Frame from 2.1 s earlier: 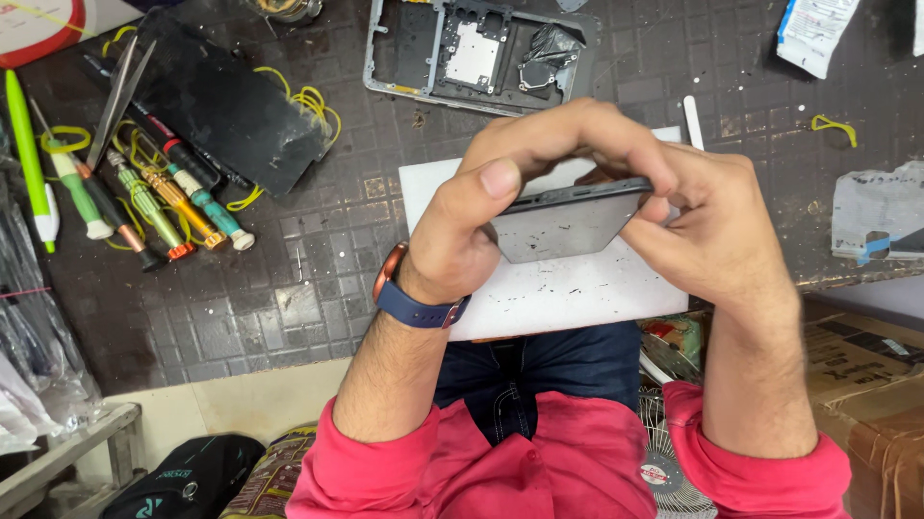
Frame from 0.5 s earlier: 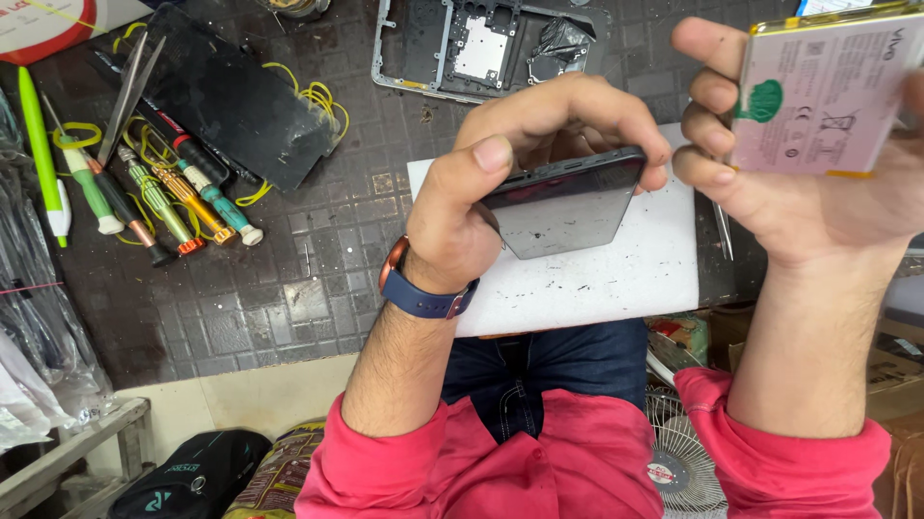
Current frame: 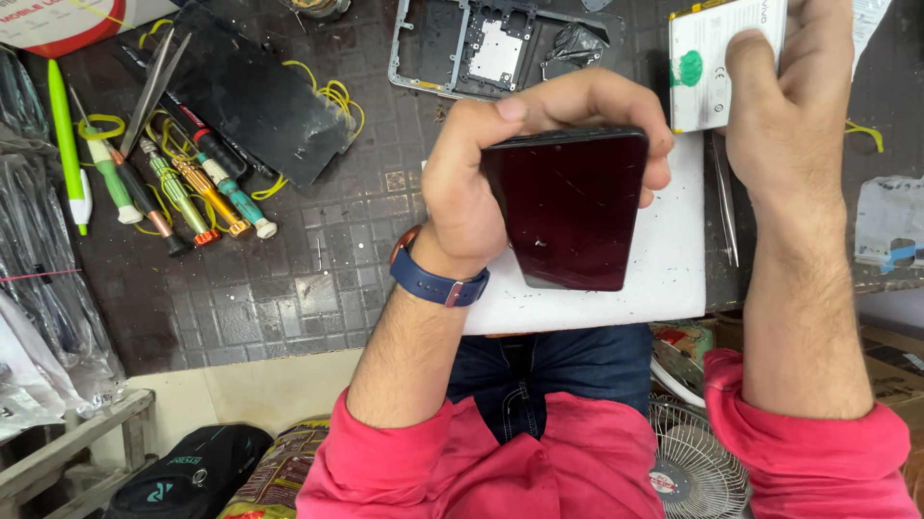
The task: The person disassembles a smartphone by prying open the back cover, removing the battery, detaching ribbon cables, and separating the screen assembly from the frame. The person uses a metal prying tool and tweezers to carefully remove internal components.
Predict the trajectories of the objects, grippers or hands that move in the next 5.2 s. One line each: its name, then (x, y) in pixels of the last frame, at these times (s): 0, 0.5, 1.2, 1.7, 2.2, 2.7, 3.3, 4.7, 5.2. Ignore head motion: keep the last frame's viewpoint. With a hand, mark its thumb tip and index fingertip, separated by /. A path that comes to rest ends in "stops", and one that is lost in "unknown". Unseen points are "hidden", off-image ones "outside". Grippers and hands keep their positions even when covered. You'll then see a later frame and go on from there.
smartphone chassis frame: (569, 202) (557, 191) (616, 197) (618, 206) (611, 205) (592, 218) (582, 251) (610, 309) (629, 290)
black phone display panel: (569, 211) (560, 200) (604, 219) (599, 236) (590, 243) (571, 260) (565, 270) (630, 319) (646, 311)
white phone battery: (722, 65) (687, 55) (660, 62) stops
left hand: (499, 98)/(631, 148) (486, 78)/(619, 124) (566, 157)/(694, 145) (544, 227)/(688, 155) (537, 249)/(682, 158) (544, 263)/(676, 158) (582, 231)/(678, 158) (651, 266)/(693, 214) (577, 372)/(671, 251)
right hand: (748, 36)/outside (684, 57)/(712, 9) (750, 115)/(792, 90) (650, 198)/(649, 202) (649, 210)/(643, 211) (605, 224)/(629, 205) (591, 240)/(632, 193) (711, 272)/(743, 227) (740, 327)/(789, 281)

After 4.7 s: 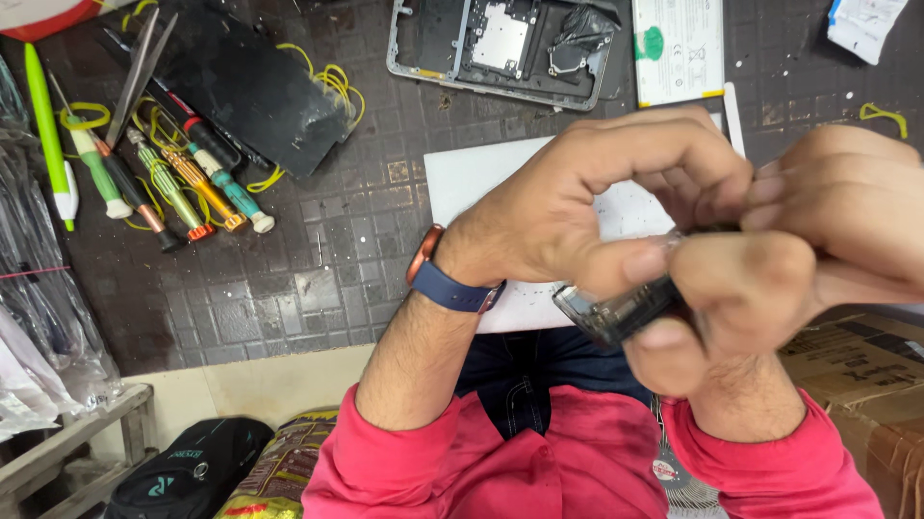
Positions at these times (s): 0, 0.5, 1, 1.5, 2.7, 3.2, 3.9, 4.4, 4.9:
smartphone chassis frame: (621, 306) (641, 286) (625, 293) (628, 288) (624, 306) (624, 306) (606, 324) (597, 313) (588, 318)
black phone display panel: (642, 317) (659, 308) (640, 324) (628, 325) (656, 318) (655, 317) (635, 354) (636, 348) (618, 325)
black and orange ESD Pro sheet: (257, 87) (257, 87) (257, 87) (257, 87) (257, 87) (257, 87) (257, 87) (194, 52) hidden
left hand: (672, 266)/(715, 207) (589, 377)/(692, 248) (588, 373)/(702, 255) (593, 380)/(711, 257) (580, 411)/(683, 266) (572, 407)/(678, 273) (544, 432)/(663, 303) (537, 434)/(657, 308) (529, 415)/(650, 287)
right hand: (727, 267)/(763, 219) (753, 323)/(810, 276) (693, 298)/(754, 244) (675, 287)/(709, 258) (824, 249)/(839, 251) (823, 252)/(843, 250) (426, 143)/(402, 88) (318, 107)/(322, 90) outside

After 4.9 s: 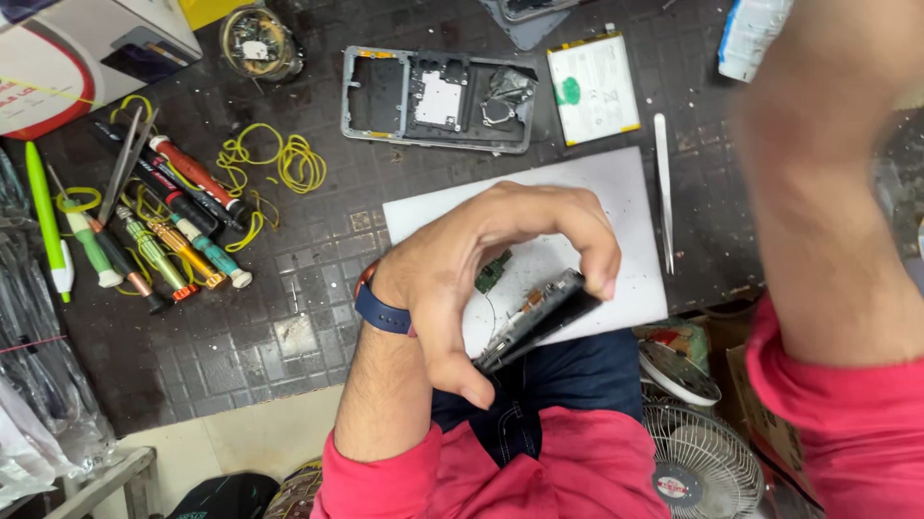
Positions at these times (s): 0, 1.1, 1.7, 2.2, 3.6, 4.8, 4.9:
smartphone chassis frame: (531, 317) (529, 314) (557, 323) (565, 320) (558, 290) (566, 316) (564, 316)
black phone display panel: (556, 320) (547, 320) (581, 336) (586, 336) (571, 300) (581, 341) (582, 341)
black and orange ESD Pro sheet: hidden (782, 329) (768, 326) (789, 329) (699, 250) (665, 415) (646, 415)
left hand: (488, 406)/(582, 287) (464, 385)/(577, 295) (511, 406)/(602, 259) (512, 408)/(585, 247) (514, 357)/(565, 278) (526, 398)/(597, 301) (525, 398)/(599, 302)
right hand: outside (881, 355)/(836, 307) (859, 334)/(843, 305) (864, 326)/(857, 307) (639, 267)/(655, 248) (701, 357)/(698, 345) (689, 353)/(681, 347)

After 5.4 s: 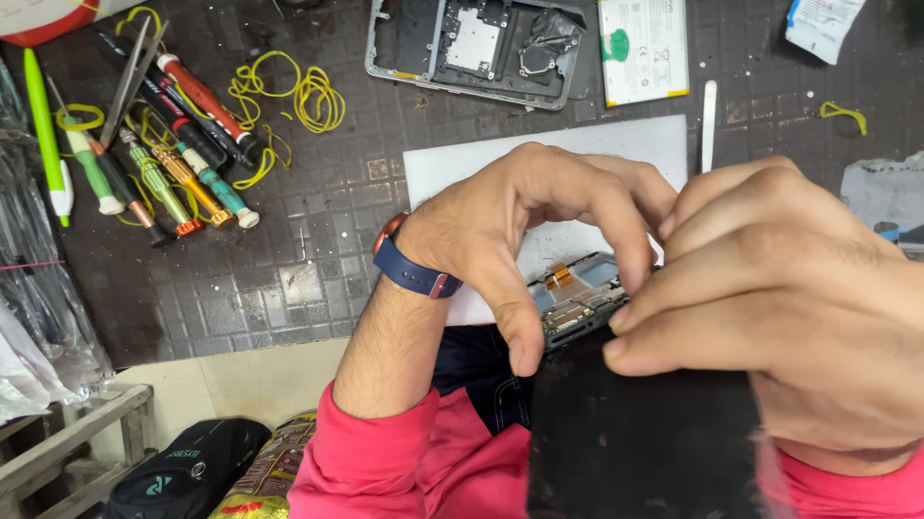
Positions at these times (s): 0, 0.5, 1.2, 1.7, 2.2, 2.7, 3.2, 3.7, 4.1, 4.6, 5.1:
smartphone chassis frame: (580, 298) (595, 288) (586, 291) (595, 286) (581, 272) (593, 286) (568, 235) (593, 275) (593, 280) (594, 284) (608, 299)
black phone display panel: hidden hidden hidden hidden (589, 304) (627, 343) (594, 282) (623, 329) (626, 345) (632, 358) (644, 377)
black and orange ESD Pro sheet: (642, 432) (561, 435) (557, 389) (583, 368) (558, 317) (573, 330) (576, 279) (560, 324) (548, 331) (527, 329) (518, 321)
left hand: (525, 372)/(607, 289) (523, 349)/(629, 262) (467, 125)/(582, 107) (554, 440)/(532, 356) (499, 320)/(487, 304) (501, 317)/(508, 321) (516, 283)/(502, 293) (508, 308)/(515, 314) (497, 312)/(515, 307) (504, 323)/(508, 314) (537, 325)/(519, 269)
right hand: (680, 368)/(646, 331) (668, 453)/(597, 345) (637, 391)/(615, 314) (672, 350)/(623, 288) (694, 268)/(654, 256) (688, 274)/(680, 267) (662, 251)/(664, 231) (626, 306)/(635, 258) (640, 317)/(637, 272) (655, 317)/(646, 281) (650, 334)/(642, 285)

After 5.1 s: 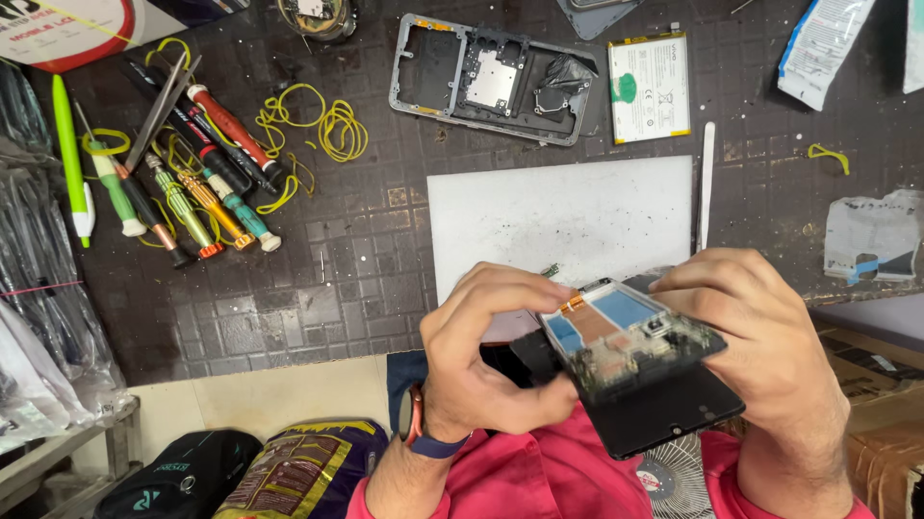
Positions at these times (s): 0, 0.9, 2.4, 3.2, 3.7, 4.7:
smartphone chassis frame: (628, 334) (576, 212) (562, 213) (560, 214) (556, 208) (559, 216)
black phone display panel: (664, 411) (662, 366) (652, 376) (641, 402) (626, 387) (678, 398)
black and orange ESD Pro sheet: (541, 353) (647, 311) (759, 166) stops
left hand: (561, 359)/(545, 305) (549, 224)/(518, 216) (532, 214)/(508, 214) (527, 211)/(507, 217) (511, 200)/(503, 209) (526, 211)/(513, 206)
right hand: (666, 367)/(657, 319) (674, 325)/(685, 311) (671, 396)/(672, 361) (662, 432)/(670, 410) (646, 415)/(656, 402) (670, 389)/(705, 376)

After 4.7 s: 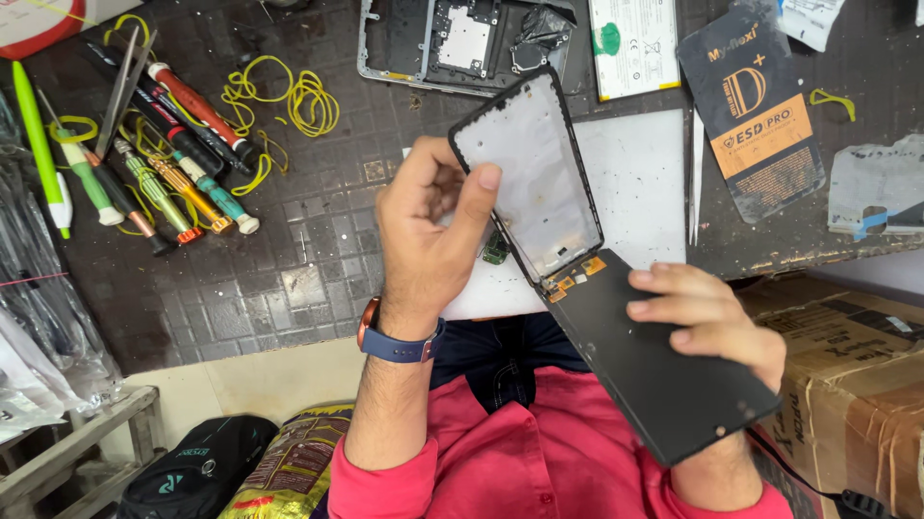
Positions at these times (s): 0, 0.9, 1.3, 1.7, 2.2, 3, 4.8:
smartphone chassis frame: (530, 176) (518, 168) (509, 162) (519, 159) (516, 160) (511, 160) (507, 158)
black phone display panel: (657, 358) (651, 303) (695, 348) (633, 352) (598, 364) (620, 383) hidden
left hand: (494, 172)/(481, 168) (511, 188)/(468, 164) (494, 176)/(457, 152) (508, 177)/(467, 160) (509, 174)/(461, 166) (506, 174)/(466, 157) (503, 170)/(463, 154)
right hand: (647, 349)/(685, 334) (636, 287)/(674, 259) (775, 334)/(722, 317) (679, 393)/(661, 349) (595, 380)/(619, 375) (647, 422)/(655, 390) unknown

